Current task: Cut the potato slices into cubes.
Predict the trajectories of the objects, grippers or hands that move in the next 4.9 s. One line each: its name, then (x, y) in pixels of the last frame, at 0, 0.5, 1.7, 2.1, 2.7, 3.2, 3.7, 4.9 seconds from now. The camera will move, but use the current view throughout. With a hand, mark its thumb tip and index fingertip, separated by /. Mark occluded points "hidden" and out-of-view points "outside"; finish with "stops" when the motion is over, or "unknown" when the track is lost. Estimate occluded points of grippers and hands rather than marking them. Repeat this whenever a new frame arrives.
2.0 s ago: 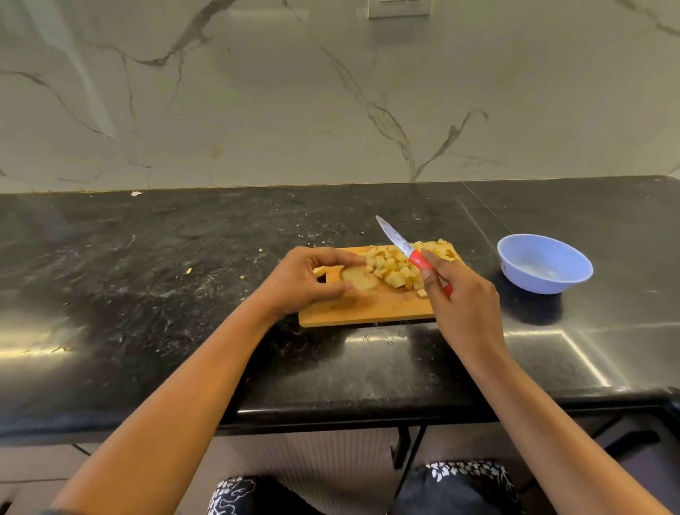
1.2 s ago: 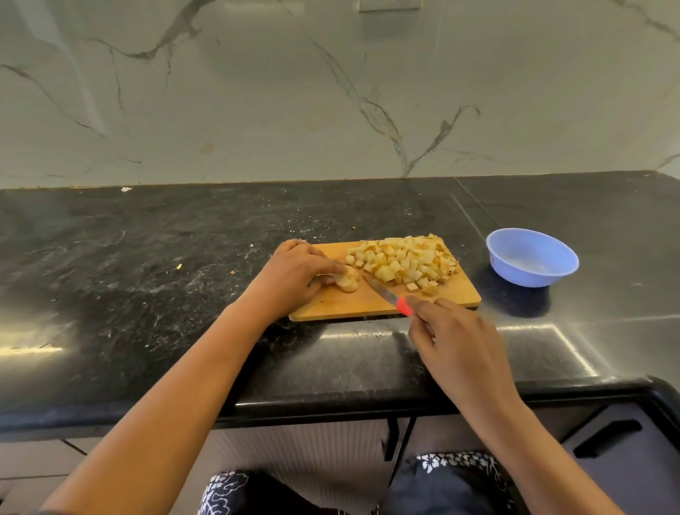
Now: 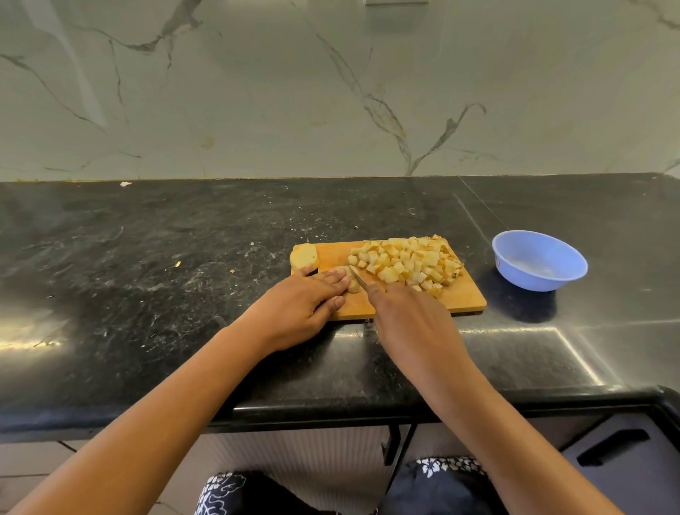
red-handled knife: (362, 282) (383, 292) (383, 302) (351, 282) (385, 328) (413, 302) (401, 307) (389, 302)
left hand: (339, 298)/(352, 275) (339, 297)/(350, 276) (340, 294)/(345, 274) (338, 293)/(345, 274) (335, 289)/(345, 280) (343, 282)/(369, 269) (349, 286)/(346, 277) (328, 295)/(321, 289)
right hand: (376, 294)/(361, 268) (398, 303)/(383, 274) (394, 321)/(381, 284) (360, 284)/(349, 267) (400, 331)/(381, 302) (428, 314)/(414, 288) (411, 318)/(400, 288) (397, 310)/(391, 276)

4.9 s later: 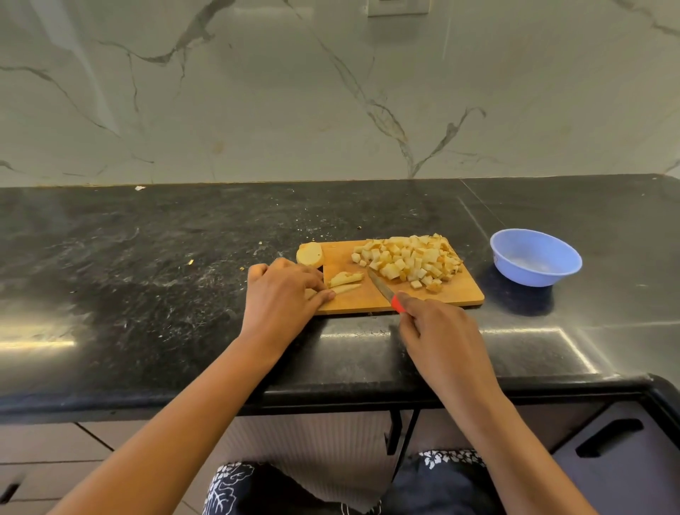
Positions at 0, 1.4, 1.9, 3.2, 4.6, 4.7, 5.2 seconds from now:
red-handled knife: (390, 295) (366, 289) (366, 286) (355, 285) (350, 290) (348, 291) (337, 283)
potato slice: (344, 281) (358, 277) (350, 280) (343, 278) (337, 285) (336, 285) (330, 282)
left hand: (332, 290)/(326, 285) (356, 275)/(356, 259) (338, 307)/(340, 295) (333, 299)/(331, 298) (333, 278)/(328, 271) stops
right hand: (397, 302)/(392, 271) (380, 314)/(374, 265) (374, 292)/(365, 262) (361, 289)/(352, 257) (354, 295)/(347, 264) (354, 295)/(346, 265) (346, 299)/(340, 280)

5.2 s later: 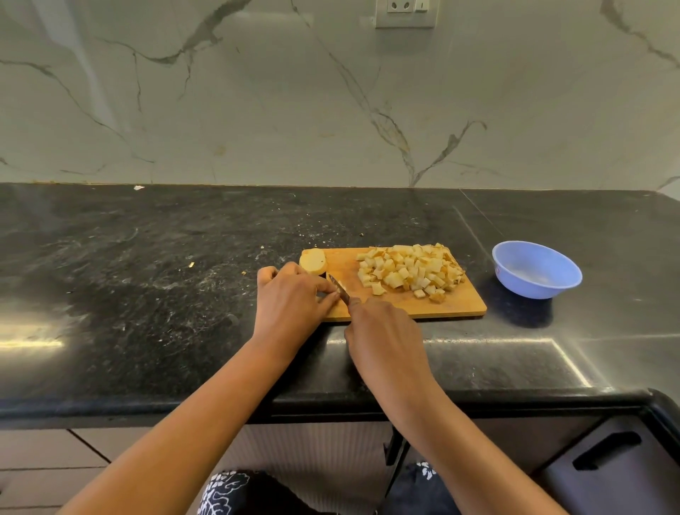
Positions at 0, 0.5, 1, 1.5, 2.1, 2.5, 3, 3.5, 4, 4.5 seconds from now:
red-handled knife: (342, 291) (370, 286) (405, 275) (414, 272) (366, 297) (393, 277) (372, 271) (397, 292) (429, 302) (444, 279)
left hand: (336, 285)/(335, 282) (347, 277)/(344, 270) (358, 257)/(358, 241) (373, 269)/(394, 249) (335, 248)/(333, 233) (311, 252)/(315, 233) (307, 254)/(310, 234) (311, 258)/(312, 236) (322, 263)/(325, 241) (414, 288)/(418, 248)
right hand: (351, 307)/(345, 288) (388, 306)/(376, 269) (418, 303)/(410, 277) (440, 307)/(425, 280) (384, 328)/(375, 301) (410, 287)/(402, 265) (385, 279)/(377, 259) (421, 318)/(408, 295) (451, 320)/(438, 298) (469, 305)/(450, 278)

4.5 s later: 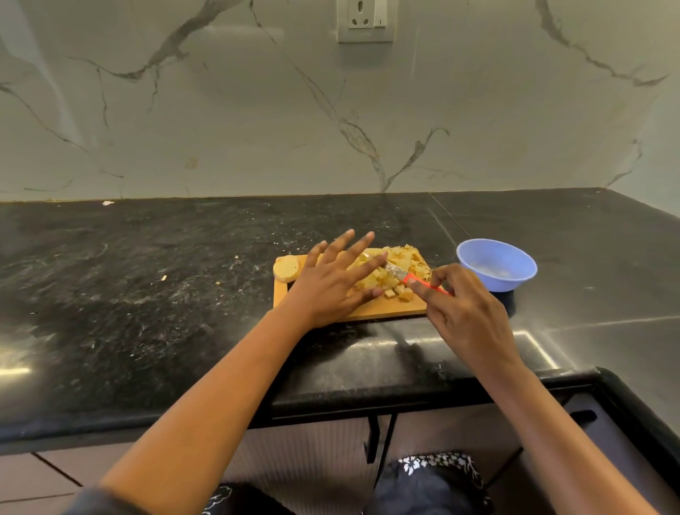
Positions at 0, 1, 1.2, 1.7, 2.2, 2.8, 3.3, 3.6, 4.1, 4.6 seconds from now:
red-handled knife: (410, 278) (354, 261) (357, 259) (367, 263) (355, 293) (329, 281) (353, 315) (354, 297) (331, 284) (318, 281)
round potato slice: (286, 269) (285, 266) (289, 267) (316, 290) stops
left hand: (382, 288)/(386, 250) (290, 277)/(287, 240) (295, 276)/(290, 237) (328, 303)/(317, 261) (327, 299)/(317, 271) (324, 299)/(324, 282) (324, 300)/(320, 284) (322, 300)/(321, 284) (320, 300)/(320, 287) (320, 300)/(319, 290)
right hand: (434, 301)/(415, 276) (369, 277)/(364, 256) (374, 277)/(367, 255) (381, 280)/(380, 258) (369, 308)/(362, 285) (340, 286)/(332, 279) (368, 325)/(350, 301) (369, 303)/(353, 286) (341, 283)/(327, 267) (325, 288)/(322, 280)

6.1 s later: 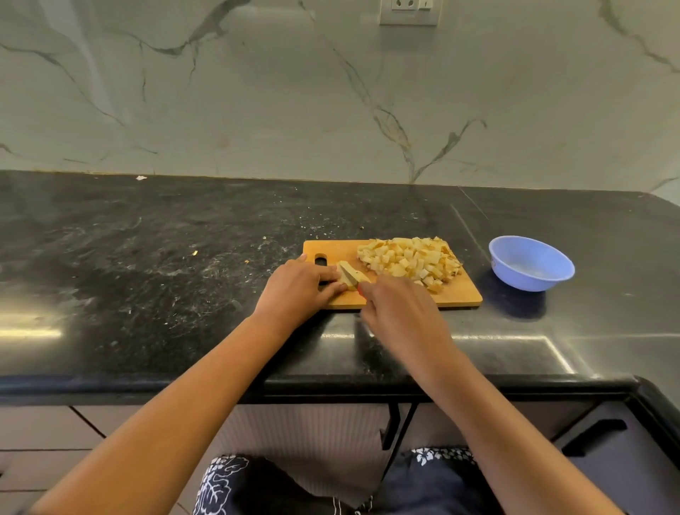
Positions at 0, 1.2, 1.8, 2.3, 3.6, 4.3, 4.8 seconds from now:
red-handled knife: (353, 280) (340, 275) (407, 308) (416, 269) (409, 271) (391, 290) (391, 288)
left hand: (344, 283)/(340, 271) (340, 274)/(334, 260) (344, 280)/(333, 259) (371, 283)/(355, 245) (347, 284)/(364, 266) (344, 297)/(315, 261) (342, 283)/(321, 254)
right hand: (358, 291)/(354, 288) (348, 292)/(341, 277) (421, 331)/(406, 296) (425, 283)/(423, 257) (419, 289)/(417, 260) (400, 304)/(391, 276) (401, 301)/(393, 272)

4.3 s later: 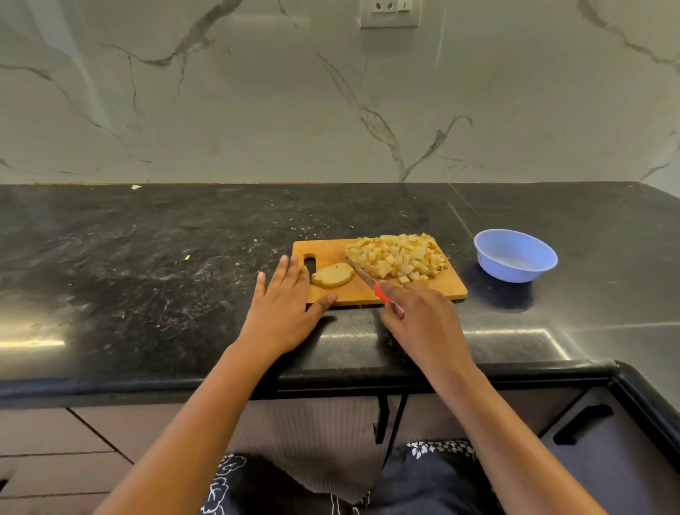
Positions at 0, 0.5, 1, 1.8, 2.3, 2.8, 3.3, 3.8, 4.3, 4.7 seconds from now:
red-handled knife: (375, 286) (375, 283) (365, 280) (363, 279) (363, 290) (365, 275) (346, 274) (350, 273) (349, 281) (337, 275)
round potato slice: (333, 275) (335, 274) (342, 274) (345, 273) (347, 273) (344, 273) (341, 275) (339, 274) (332, 276) (330, 276)
left hand: (331, 295)/(303, 261) (329, 281)/(309, 253) (341, 280)/(337, 258) (345, 280)/(342, 261) (344, 280)/(342, 261) (342, 275)/(338, 257) (342, 275)/(339, 260) (343, 274)/(336, 258) (334, 277)/(328, 259) (333, 276)/(327, 257)
right hand: (384, 299)/(376, 272) (385, 296)/(377, 268) (375, 291)/(365, 266) (371, 286)/(361, 260) (373, 302)/(365, 269) (373, 282)/(364, 257) (348, 284)/(345, 275) (357, 286)/(353, 256) (357, 283)/(346, 261) (343, 284)/(339, 275)

